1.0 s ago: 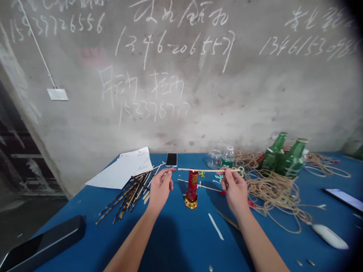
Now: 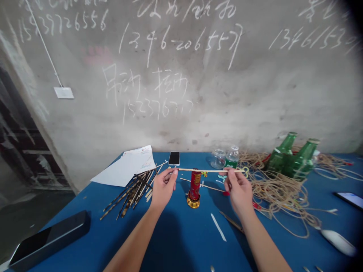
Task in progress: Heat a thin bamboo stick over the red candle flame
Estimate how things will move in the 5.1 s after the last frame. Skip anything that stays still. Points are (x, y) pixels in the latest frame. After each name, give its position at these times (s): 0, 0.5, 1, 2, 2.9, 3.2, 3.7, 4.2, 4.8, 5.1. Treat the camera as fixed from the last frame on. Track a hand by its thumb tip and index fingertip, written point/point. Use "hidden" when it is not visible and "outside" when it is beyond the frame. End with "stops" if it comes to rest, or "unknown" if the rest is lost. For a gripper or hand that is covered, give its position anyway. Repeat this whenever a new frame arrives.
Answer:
thin bamboo stick: (210, 171) (208, 170) (207, 171) (206, 171) (205, 171) (203, 170) (201, 171) (200, 171) (197, 170) (196, 170)
left hand: (178, 170)/(180, 169) (177, 169)/(179, 168) (176, 169)/(177, 170) (173, 167)/(175, 168) (172, 167)/(172, 165) (170, 166)/(171, 164) (168, 165)/(167, 164) (166, 164)/(167, 164) stops
right hand: (230, 169)/(224, 169) (229, 169)/(223, 169) (227, 170)/(221, 170) (223, 172)/(217, 171) (220, 174)/(215, 170) (219, 174)/(215, 171) (217, 175)/(213, 172) (216, 175)/(211, 173) (219, 173)/(214, 172) (219, 174)/(215, 172)

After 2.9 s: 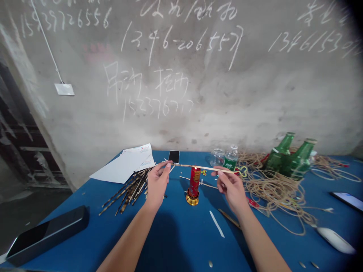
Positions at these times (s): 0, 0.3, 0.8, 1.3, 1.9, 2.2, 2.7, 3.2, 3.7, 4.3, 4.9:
thin bamboo stick: (204, 168) (203, 167) (201, 168) (200, 168) (197, 168) stops
left hand: (172, 163)/(172, 162) (170, 162)/(171, 161) (168, 161)/(167, 161) (166, 161)/(167, 161) stops

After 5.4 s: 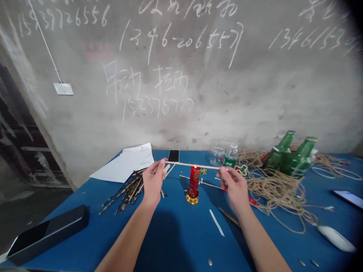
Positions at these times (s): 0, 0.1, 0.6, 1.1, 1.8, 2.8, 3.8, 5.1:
thin bamboo stick: (194, 165) (195, 165) (202, 166) (202, 167) (203, 167) (201, 167) (199, 166) (190, 166)
left hand: (165, 160)/(167, 160) (167, 160)/(169, 160) (171, 162)/(173, 161) (171, 162)/(174, 161) (173, 162)/(175, 161) (174, 165)/(174, 161) (173, 163)/(171, 157) (165, 160)/(162, 153)
right hand: (221, 168)/(219, 170) (224, 167)/(220, 169) (226, 167)/(221, 167) (226, 167)/(221, 168) (225, 167)/(221, 168) (226, 167)/(221, 165) (222, 168)/(219, 165) (213, 172)/(207, 166)

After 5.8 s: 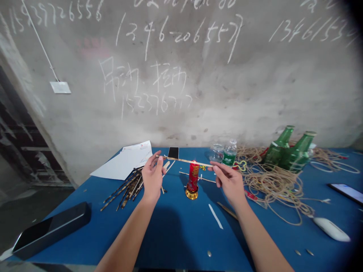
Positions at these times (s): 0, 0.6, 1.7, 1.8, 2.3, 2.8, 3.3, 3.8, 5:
thin bamboo stick: (187, 161) (186, 161) (185, 161) (185, 161) (184, 161) (183, 160) (182, 160) (180, 160) (177, 160)

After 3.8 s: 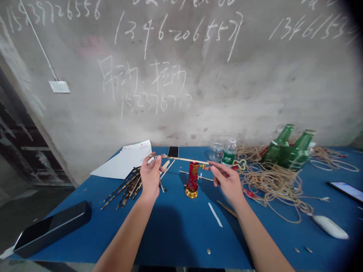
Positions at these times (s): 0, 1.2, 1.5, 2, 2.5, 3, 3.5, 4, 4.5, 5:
thin bamboo stick: (179, 159) (176, 159) (175, 159) (173, 158) (171, 159) (170, 158) (169, 158) (169, 158) (173, 158) (178, 159)

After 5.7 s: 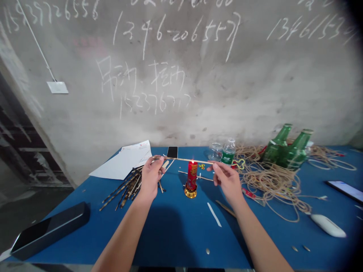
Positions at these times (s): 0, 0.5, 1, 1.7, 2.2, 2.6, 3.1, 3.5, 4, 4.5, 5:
left hand: (166, 157)/(162, 158) (165, 157)/(165, 159) (159, 156)/(165, 158) (159, 156)/(162, 151) (163, 155)/(162, 152) (162, 156)/(159, 151) (165, 158)/(166, 154) stops

